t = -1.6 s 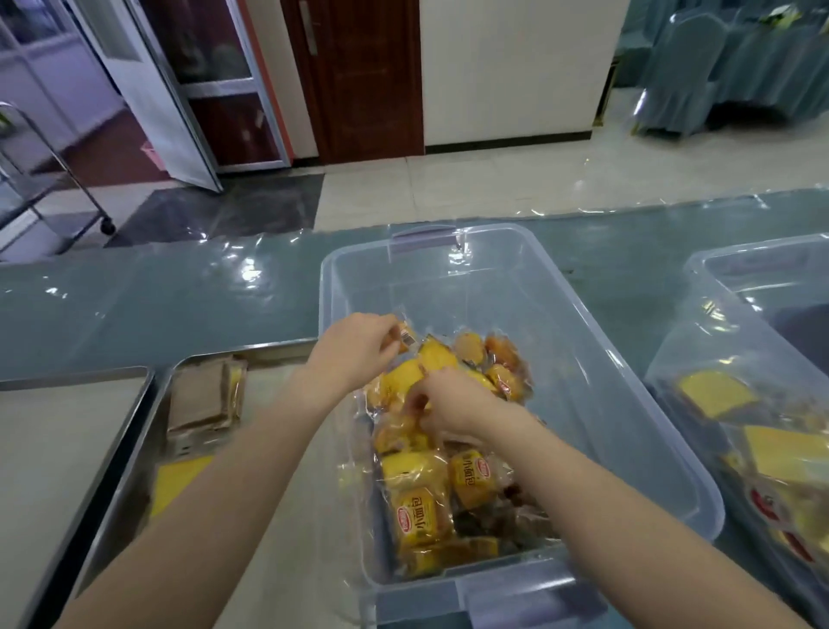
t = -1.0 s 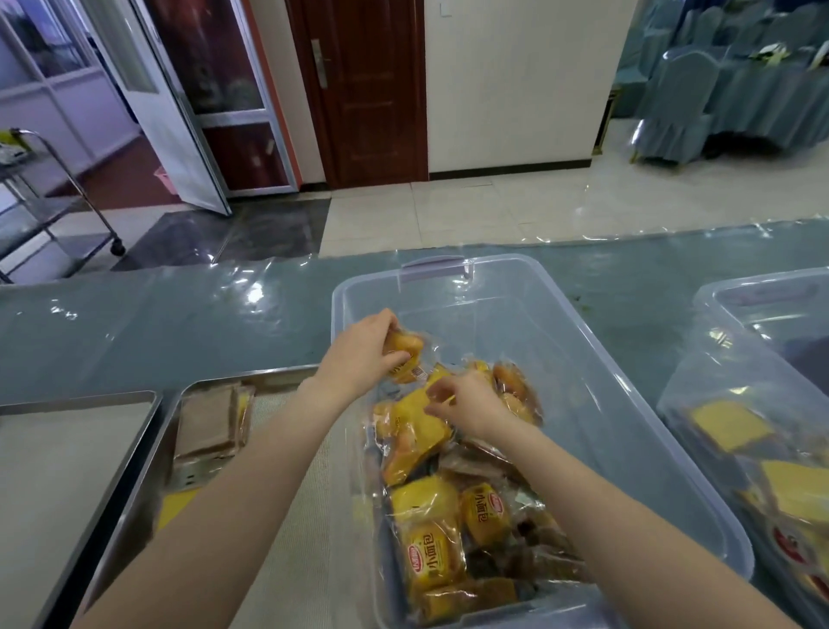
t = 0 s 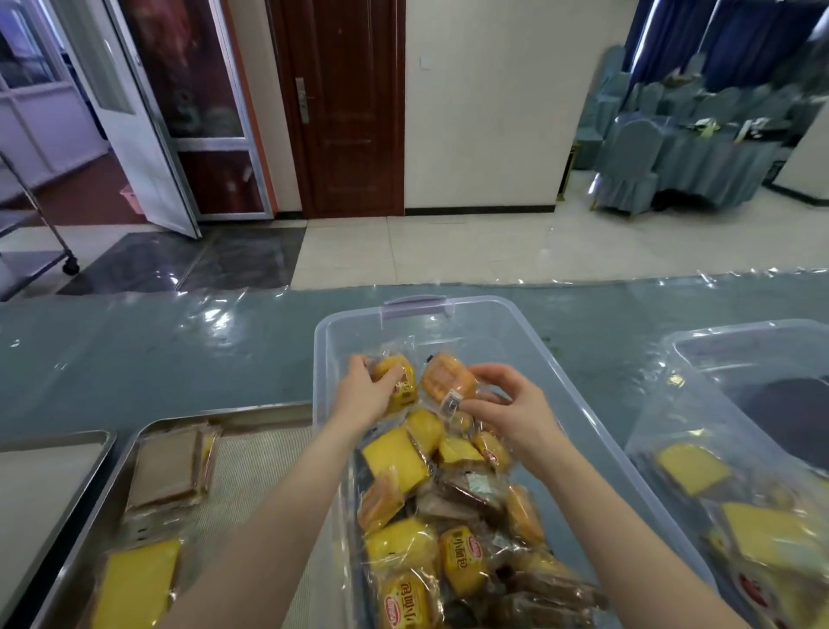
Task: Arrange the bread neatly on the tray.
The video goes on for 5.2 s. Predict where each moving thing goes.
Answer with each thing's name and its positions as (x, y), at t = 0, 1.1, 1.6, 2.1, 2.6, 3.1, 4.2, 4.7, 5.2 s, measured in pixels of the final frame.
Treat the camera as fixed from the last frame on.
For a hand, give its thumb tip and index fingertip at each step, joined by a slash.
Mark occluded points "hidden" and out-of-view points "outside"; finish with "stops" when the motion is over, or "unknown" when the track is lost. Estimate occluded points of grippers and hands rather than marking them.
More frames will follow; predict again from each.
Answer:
small wrapped bun: (447, 377) (388, 364) (399, 373) (404, 373) (405, 378) (406, 369) outside hidden outside
small wrapped bun: (380, 502) (374, 504) (450, 406) (419, 400) (420, 399) (424, 398) outside outside outside
small wrapped bun: (522, 514) (522, 514) (522, 514) (522, 514) (522, 514) (496, 431) outside outside outside
left hand: (399, 361)/(380, 361) (408, 374)/(364, 355) (419, 389)/(382, 361) (449, 417)/(400, 359) (440, 422)/(397, 358) (446, 422)/(401, 348) outside unknown
right hand: (459, 409)/(467, 374) (373, 491)/(378, 455) (461, 395)/(458, 364) (438, 382)/(443, 366) (486, 471)/(493, 460) (511, 443)/(505, 386) outside unknown

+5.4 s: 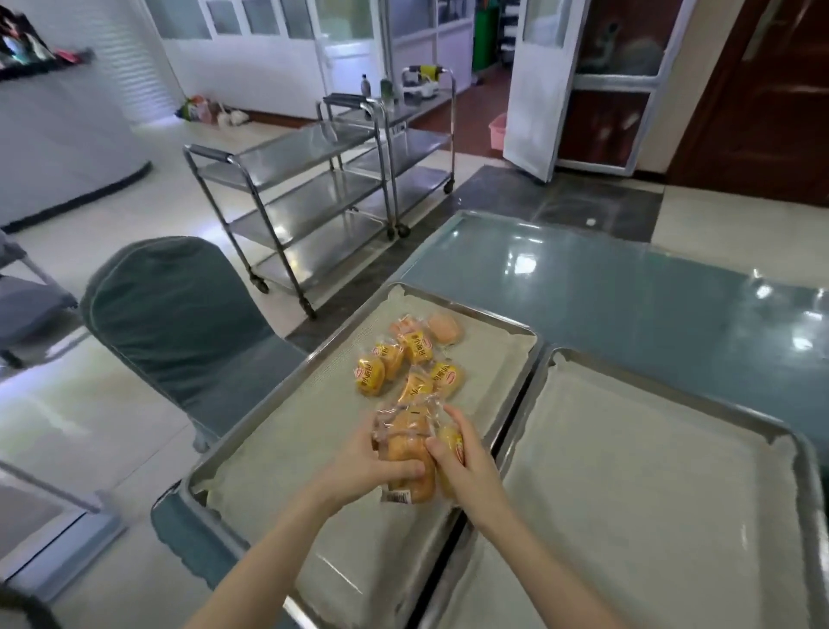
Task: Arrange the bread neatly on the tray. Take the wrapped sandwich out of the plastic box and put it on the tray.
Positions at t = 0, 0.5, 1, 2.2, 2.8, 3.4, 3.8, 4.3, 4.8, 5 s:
small wrapped bun: (411, 423) (334, 391) (327, 396) hidden hidden hidden hidden hidden hidden hidden
small wrapped bun: (409, 466) (331, 413) (311, 431) hidden hidden hidden hidden hidden hidden hidden
small wrapped bun: (449, 447) (346, 398) (328, 419) hidden hidden hidden hidden hidden hidden hidden
left hand: (424, 470)/(407, 410) (336, 411)/(330, 367) (313, 463)/(328, 406) outside unknown
right hand: (428, 434)/(438, 398) (342, 389)/(388, 380) (341, 440)/(351, 400) outside unknown

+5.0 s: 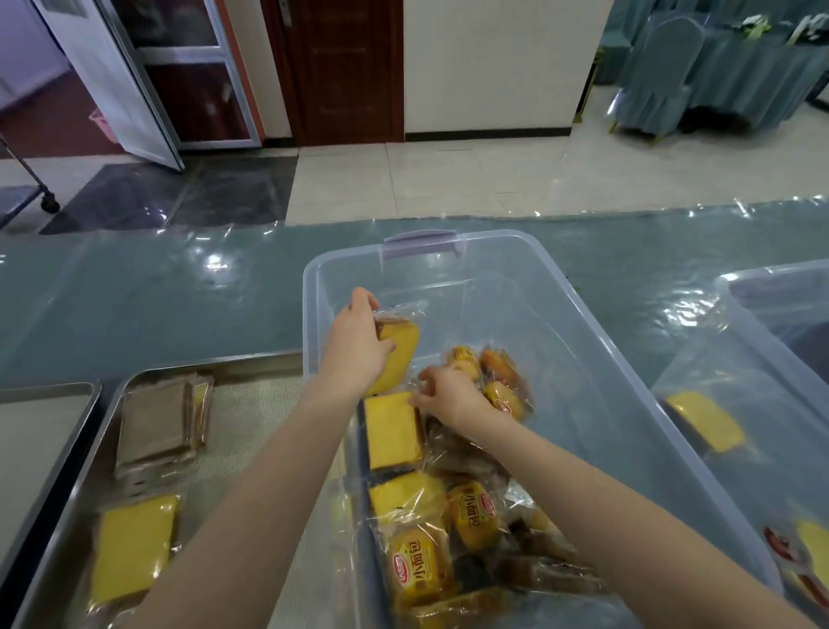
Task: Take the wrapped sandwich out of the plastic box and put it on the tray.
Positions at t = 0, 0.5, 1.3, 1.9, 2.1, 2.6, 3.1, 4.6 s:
wrapped yellow sandwich: (392, 431) (458, 403) (399, 352) (396, 345) (405, 341) (372, 346) hidden hidden
wrapped yellow sandwich: (463, 397) (457, 394) (449, 389) (482, 344) (464, 339) (427, 330) (98, 421) (105, 546)
wrapped brown sandwich: (488, 441) (488, 441) (488, 441) (488, 441) (488, 441) (488, 441) hidden (458, 427)
left hand: (393, 338)/(375, 309) (390, 322)/(371, 296) (405, 342)/(380, 306) (400, 332)/(365, 295) (408, 319)/(379, 297) (389, 288)/(366, 286) (89, 412)/(100, 373) (454, 380)/(457, 377)
right hand: (410, 396)/(421, 382) (473, 377)/(470, 361) (444, 395)/(458, 382) (513, 343)/(511, 344) (494, 357)/(498, 334) (474, 344)/(462, 301) (87, 443)/(143, 382) (479, 444)/(481, 424)

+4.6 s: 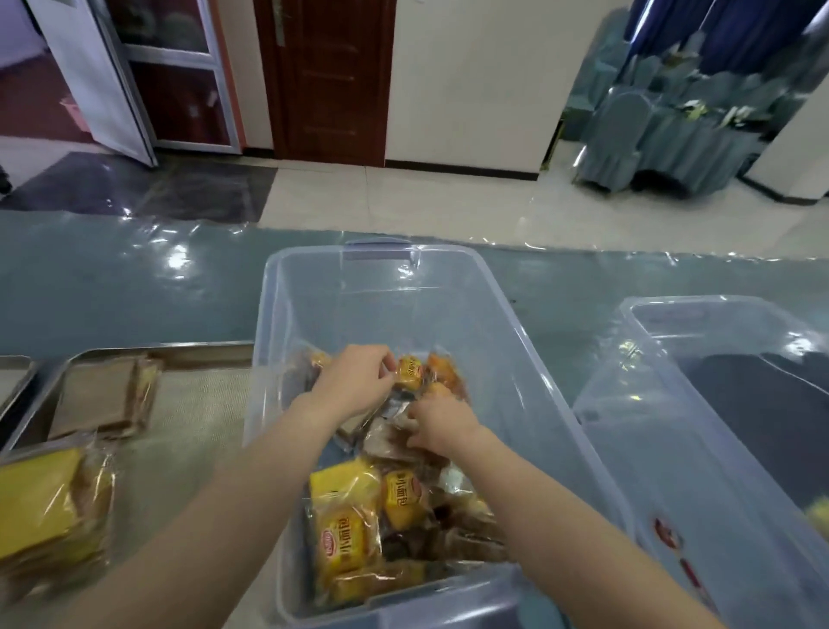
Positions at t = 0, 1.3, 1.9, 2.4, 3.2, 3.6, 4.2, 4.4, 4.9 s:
wrapped brown sandwich: (395, 418) (355, 336) hidden hidden hidden hidden hidden hidden hidden
wrapped brown sandwich: (391, 444) (400, 454) (378, 319) (338, 309) (349, 316) hidden hidden hidden hidden
wrapped brown sandwich: (350, 407) (350, 407) (350, 407) (350, 402) (414, 330) (384, 327) (352, 324) (353, 321) (351, 293)
wrapped yellow sandwich: (342, 482) (342, 482) (342, 482) (342, 482) (342, 482) (342, 482) (342, 482) (341, 479) (424, 341)
left hand: (393, 371)/(396, 368) (352, 323)/(335, 310) (350, 279)/(338, 291) (336, 294)/(304, 279) (341, 294)/(316, 290) (380, 281)/(350, 293) (358, 318)/(306, 292) (360, 315)/(309, 285) (364, 287)/(311, 266)
right hand: (412, 435)/(417, 418) (402, 439)/(402, 429) (391, 321)/(405, 311) (369, 400)/(384, 411) (436, 321)/(442, 308) (398, 322)/(407, 317) (340, 468)/(336, 445) (347, 473)/(340, 454) (439, 332)/(449, 312)

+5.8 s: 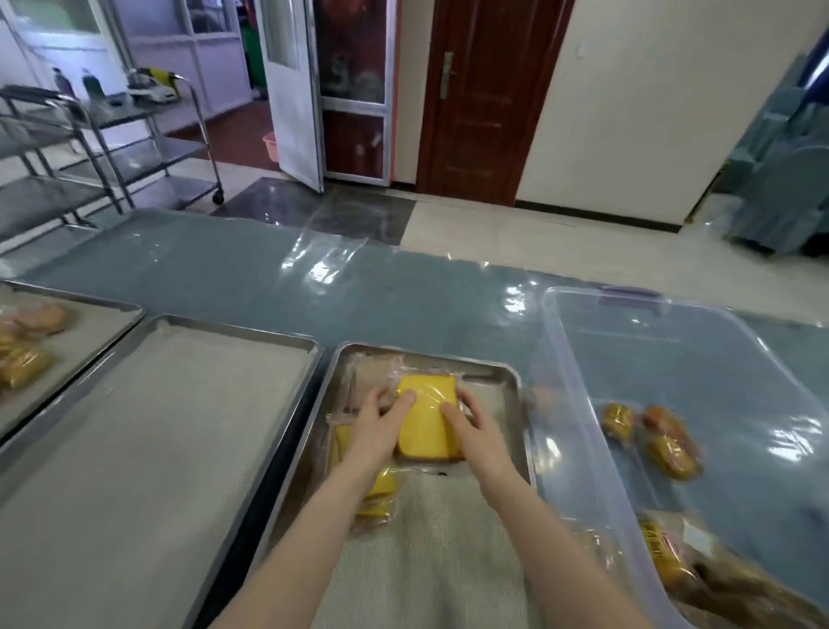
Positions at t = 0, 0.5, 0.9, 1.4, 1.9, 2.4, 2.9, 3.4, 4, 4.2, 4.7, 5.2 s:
wrapped yellow sandwich: (427, 416) (452, 421) stops
wrapped brown sandwich: (686, 538) (686, 538) (686, 538) (686, 538) (686, 538) (695, 458) (673, 436) (655, 414) hidden hidden hidden hidden
wrapped brown sandwich: (772, 604) (772, 604) (772, 604) (772, 604) (772, 604) (772, 604) (786, 610) (777, 441) (659, 402) (654, 403) (643, 394) hidden
wrapped brown sandwich: (767, 625) (767, 625) (767, 625) (767, 625) (767, 625) (767, 625) (767, 625) (767, 625) (767, 625) (772, 628) (756, 444) (667, 381)
left hand: (411, 387)/(391, 385) (441, 399)/(418, 386) (447, 368)/(426, 356) (650, 380)/(658, 379) (687, 441)/(685, 441) (698, 420)/(654, 394) (688, 428)/(670, 400) (657, 395)/(636, 377) (675, 412)/(631, 389) (671, 413)/(628, 382) (663, 391)/(620, 374) (709, 371)/(627, 368)
right hand: (442, 400)/(449, 386) (466, 407)/(472, 403) (472, 383)/(487, 375) (716, 415)/(699, 410) (670, 514)/(644, 487) (707, 440)/(713, 427) (772, 593)/(749, 568) outside (732, 464)/(726, 448) (758, 603)/(730, 574) outside (729, 426)/(720, 416)

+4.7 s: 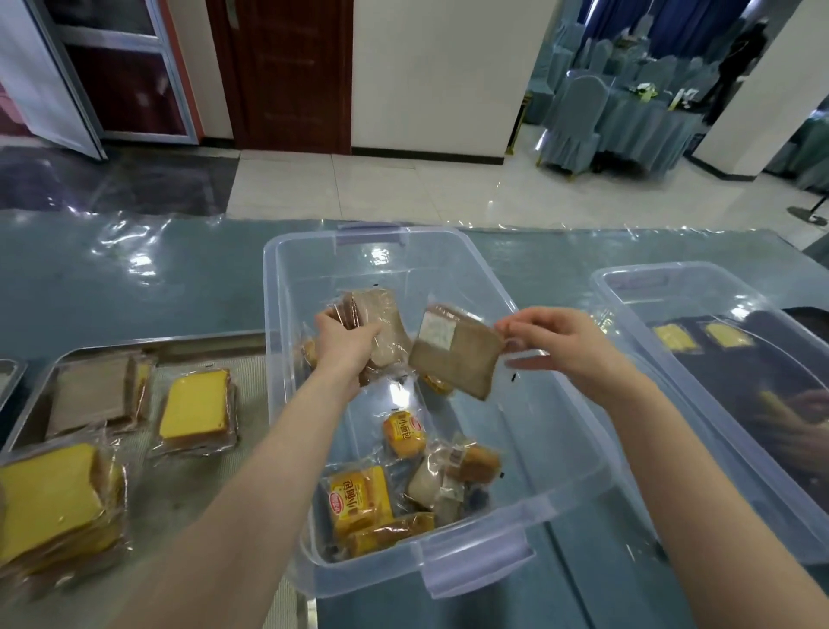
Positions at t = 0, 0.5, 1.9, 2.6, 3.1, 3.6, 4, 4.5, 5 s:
wrapped brown sandwich: (456, 350) (388, 310) (372, 298) hidden hidden hidden hidden hidden hidden
wrapped brown sandwich: (434, 481) (434, 481) (427, 333) (73, 527) (169, 552) outside hidden hidden hidden
small wrapped bun: (403, 432) (403, 432) (403, 432) (403, 432) (403, 432) (403, 432) (403, 432) (395, 380) (372, 321)
left hand: (379, 322)/(343, 314) (396, 294)/(347, 306) (389, 295)/(339, 291) (30, 478)/(89, 472) (176, 542)/(174, 513) (196, 406)/(201, 403) (390, 323)/(397, 319) (378, 322)/(366, 318) (388, 317)/(357, 300)
right hand: (510, 327)/(498, 331) (428, 341)/(418, 334) (448, 309)/(455, 308) (85, 467)/(146, 416) (195, 510)/(251, 467) (197, 478)/(209, 425) (399, 377)/(404, 365) (398, 380)/(398, 365) (439, 368)/(431, 344)

